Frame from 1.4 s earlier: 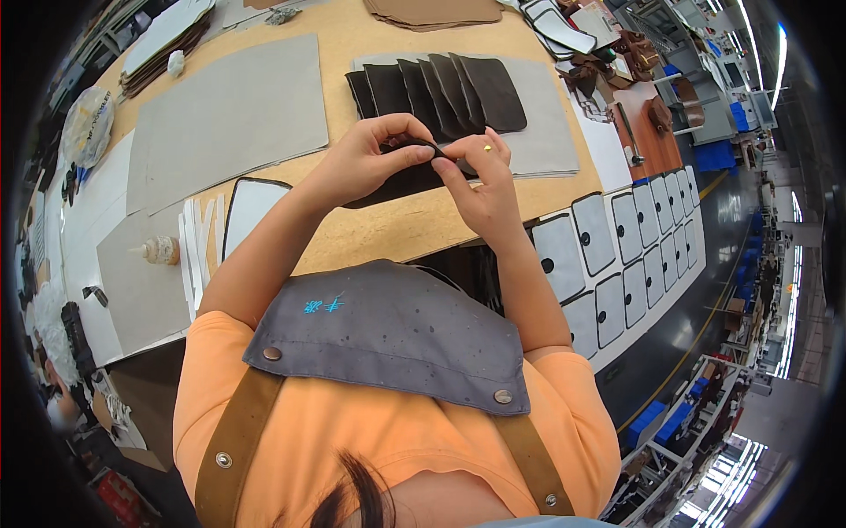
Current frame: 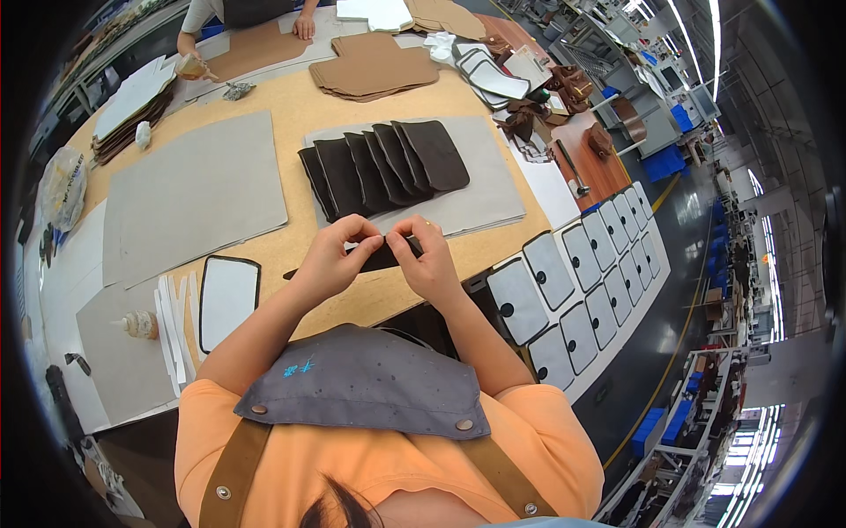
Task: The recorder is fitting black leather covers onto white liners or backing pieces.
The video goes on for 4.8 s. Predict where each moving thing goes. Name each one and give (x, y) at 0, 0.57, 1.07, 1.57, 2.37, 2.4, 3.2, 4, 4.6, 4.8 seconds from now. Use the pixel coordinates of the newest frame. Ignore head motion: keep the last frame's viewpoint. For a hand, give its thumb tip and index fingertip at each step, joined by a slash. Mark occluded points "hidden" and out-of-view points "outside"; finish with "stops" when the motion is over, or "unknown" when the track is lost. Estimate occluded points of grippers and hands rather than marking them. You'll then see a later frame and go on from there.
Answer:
black leather cover piece: (381, 257) (380, 257) (374, 231) (368, 243) (355, 262) (353, 263) (354, 261) (342, 278) (336, 294) (339, 287)
left hand: (377, 242)/(374, 243) (374, 243)/(371, 244) (313, 229)/(305, 194) (305, 233)/(312, 212) (329, 242)/(338, 224) (330, 240)/(338, 224) (333, 238)/(341, 232) (346, 241)/(353, 242) (361, 264)/(350, 259) (356, 260)/(346, 258)
right hand: (392, 238)/(397, 237) (398, 236)/(401, 240) (461, 222)/(455, 229) (431, 241)/(420, 237) (393, 242)/(396, 238) (393, 242)/(397, 238) (391, 243)/(394, 237) (372, 261)/(377, 253) stops

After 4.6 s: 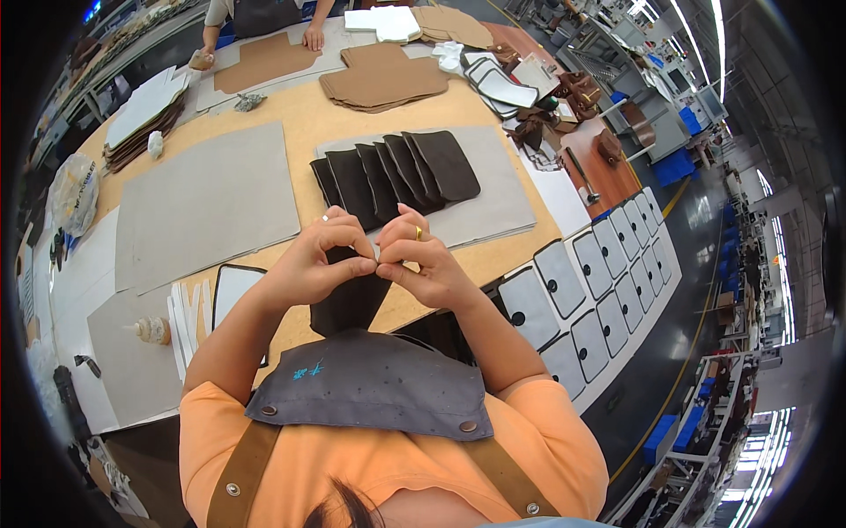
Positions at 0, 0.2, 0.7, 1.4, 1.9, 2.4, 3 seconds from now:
black leather cover piece: (349, 301) (352, 294) (349, 303) (346, 295) (356, 288) (361, 264) (363, 274)
left hand: (373, 272)/(363, 267) (369, 268)/(359, 266) (370, 285)/(363, 277) (353, 268)/(351, 259) (371, 270)/(370, 262) (293, 238)/(309, 250) (298, 253)/(318, 254)
right hand: (377, 276)/(385, 272) (380, 270)/(387, 266) (378, 290)/(387, 284) (399, 279)/(399, 277) (384, 269)/(387, 267) (437, 236)/(430, 237) (424, 267)/(416, 259)

